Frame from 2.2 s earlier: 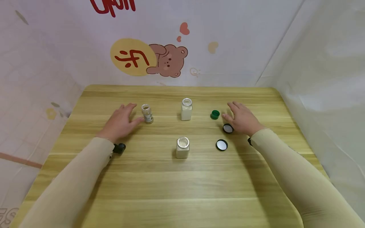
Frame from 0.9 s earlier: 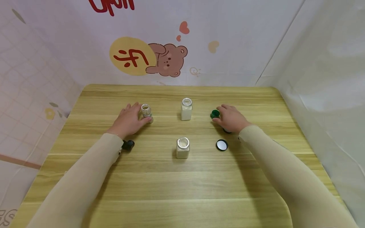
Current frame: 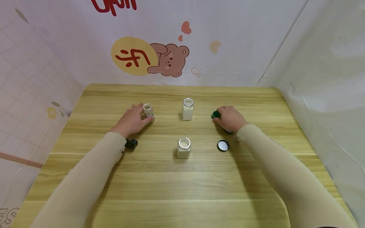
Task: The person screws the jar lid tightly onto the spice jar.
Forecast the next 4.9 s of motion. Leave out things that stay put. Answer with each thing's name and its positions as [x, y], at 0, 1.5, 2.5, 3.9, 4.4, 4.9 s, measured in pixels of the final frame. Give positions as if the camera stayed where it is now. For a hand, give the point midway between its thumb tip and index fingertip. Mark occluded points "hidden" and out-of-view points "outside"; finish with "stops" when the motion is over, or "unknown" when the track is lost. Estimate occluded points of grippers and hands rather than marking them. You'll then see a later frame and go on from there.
green jar lid: [216, 115] [214, 112] [200, 108] [178, 107] [170, 107] [162, 105]
right hand: [216, 115] [213, 115] [199, 112] [177, 109] [170, 108] [163, 107]

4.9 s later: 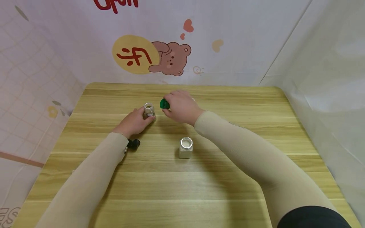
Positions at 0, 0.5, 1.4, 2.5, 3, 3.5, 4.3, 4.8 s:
green jar lid: [164, 104] [159, 104] [156, 106] [150, 106] [149, 106] stops
right hand: [164, 106] [161, 107] [157, 108] [152, 108] [150, 107] stops

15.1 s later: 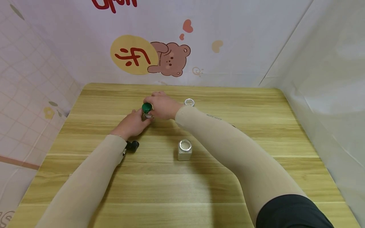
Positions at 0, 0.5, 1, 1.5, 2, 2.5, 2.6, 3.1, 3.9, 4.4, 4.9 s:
left hand: [152, 113] [152, 113] [153, 113] [152, 114] [152, 116] [151, 116] [151, 117] [151, 117] [144, 108] [151, 104] [164, 104]
right hand: [146, 109] [145, 110] [145, 111] [145, 110] [145, 106] [155, 96] [159, 94] [181, 91] [209, 98] [223, 108] [230, 118]

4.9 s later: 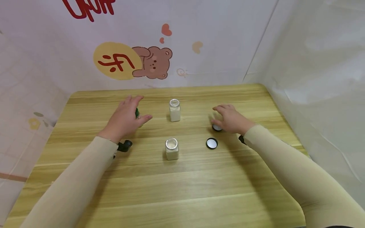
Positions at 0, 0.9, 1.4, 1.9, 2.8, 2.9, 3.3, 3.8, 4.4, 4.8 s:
left hand: [147, 106] [167, 108] [170, 110] [173, 109] stops
right hand: [213, 116] [218, 127] [219, 128] [219, 128] [219, 128] [218, 128] [218, 128] [219, 127] [219, 126] [218, 124]

